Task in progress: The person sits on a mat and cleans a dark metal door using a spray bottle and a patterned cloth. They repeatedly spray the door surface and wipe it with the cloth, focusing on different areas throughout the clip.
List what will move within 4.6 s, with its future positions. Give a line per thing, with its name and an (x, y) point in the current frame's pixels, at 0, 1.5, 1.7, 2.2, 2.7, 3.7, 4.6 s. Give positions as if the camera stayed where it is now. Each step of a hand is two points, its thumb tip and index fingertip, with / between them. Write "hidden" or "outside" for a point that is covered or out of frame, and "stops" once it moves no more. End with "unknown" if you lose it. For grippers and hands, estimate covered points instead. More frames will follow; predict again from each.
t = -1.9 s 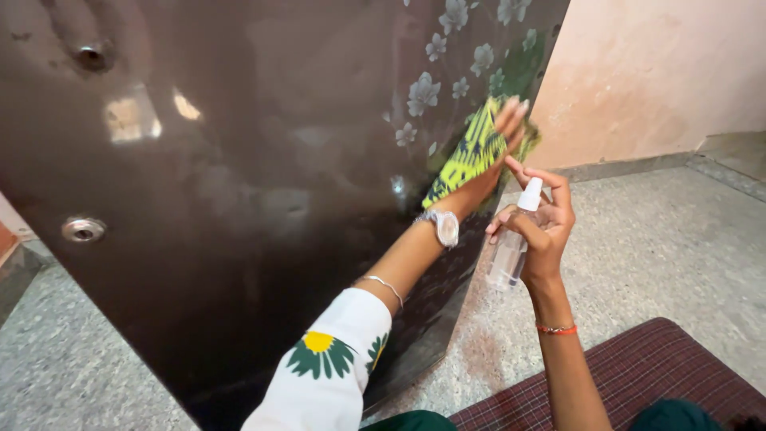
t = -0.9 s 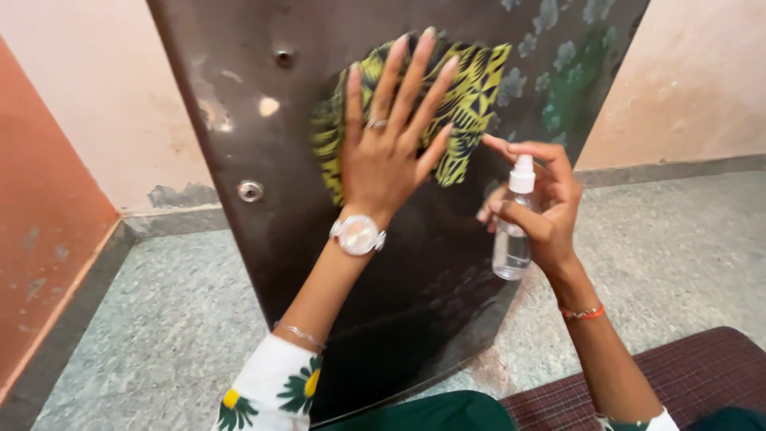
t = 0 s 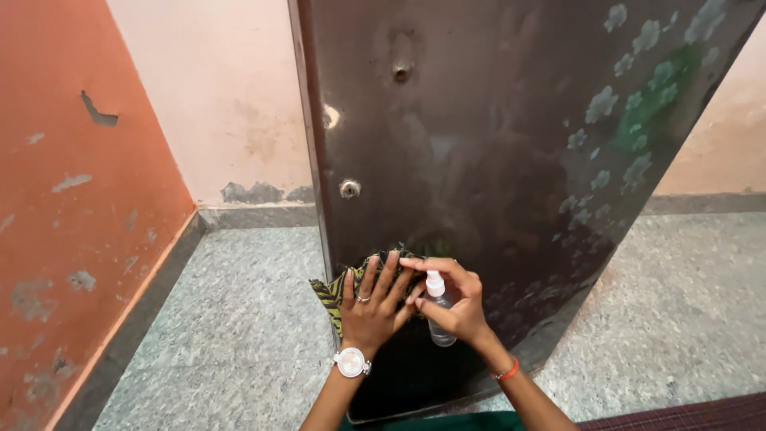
yellow-green and black patterned cloth: (365, 291) (493, 124) (520, 95) (552, 232) (554, 247) (578, 265) (415, 205)
clear spray bottle with white nozzle: (439, 311) (590, 299) (589, 289) (607, 300) (625, 305) (653, 336) (561, 296)
left hand: (416, 294)/(410, 260) (525, 143)/(542, 74) (571, 115)/(585, 41) (566, 251)/(595, 208) (571, 264)/(598, 231) (592, 276)/(622, 254) (450, 206)/(440, 163)
right hand: (419, 298)/(417, 266) (599, 250)/(586, 214) (601, 248)/(593, 220) (613, 261)/(619, 236) (618, 281)/(637, 254) (648, 306)/(663, 279) (554, 298)/(595, 227)

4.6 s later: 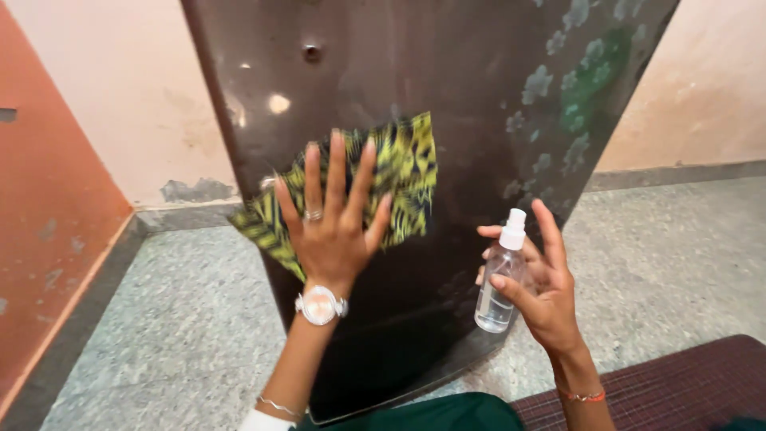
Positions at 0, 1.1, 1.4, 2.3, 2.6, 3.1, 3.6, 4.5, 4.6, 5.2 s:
yellow-green and black patterned cloth: (347, 192) (338, 317) (336, 312) (334, 232) (334, 274) (346, 278) (309, 111) (356, 125) (368, 125) (381, 304)
clear spray bottle with white nozzle: (502, 275) (450, 226) (452, 227) (454, 227) (454, 228) (456, 230) (460, 231) (466, 237) (465, 236) (463, 269)
left hand: (387, 190)/(370, 145) (366, 311)/(359, 285) (368, 305)/(362, 277) (382, 223)/(363, 183) (371, 272)/(353, 264) (370, 272)/(362, 261) (334, 88)/(329, 82) (407, 172)/(400, 128) (419, 170)/(416, 128) (409, 318)/(416, 280)
right hand: (494, 279)/(531, 203) (436, 224)/(464, 147) (439, 225)/(466, 152) (439, 225)/(469, 156) (437, 226)/(466, 155) (440, 228)/(469, 157) (444, 229)/(472, 162) (450, 235)/(479, 166) (449, 236)/(479, 168) (452, 267)/(467, 203)

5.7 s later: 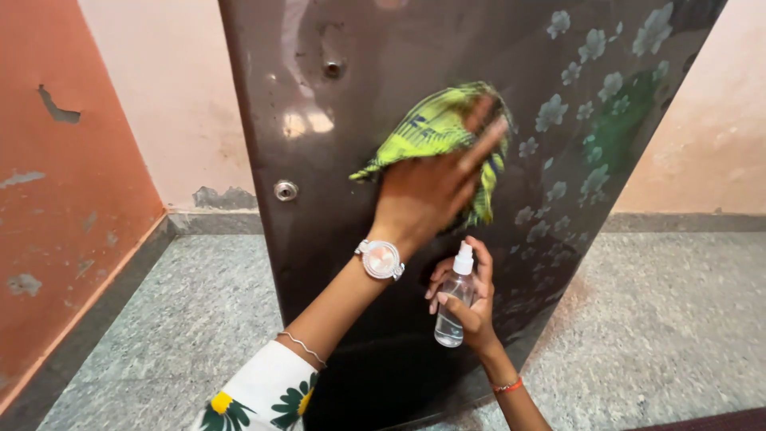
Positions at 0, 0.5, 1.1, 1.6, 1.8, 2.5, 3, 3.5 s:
yellow-green and black patterned cloth: (445, 141) (463, 308) (528, 126) (568, 245) (550, 275) (460, 159) (402, 182) (420, 189)
clear spray bottle with white nozzle: (455, 299) (495, 362) (514, 362) (530, 376) (538, 382) (499, 275) (423, 212) (412, 226)
left hand: (470, 177)/(497, 120) (451, 331)/(480, 313) (559, 149)/(577, 99) (561, 268)/(577, 248) (540, 303)/(564, 282) (487, 180)/(489, 117) (419, 236)/(399, 179) (445, 284)/(397, 200)
right hand: (442, 294)/(467, 237) (482, 353)/(506, 306) (498, 354)/(520, 308) (517, 365)/(541, 323) (521, 368)/(550, 326) (498, 273)/(511, 216) (403, 212)/(424, 164) (406, 220)/(406, 166)

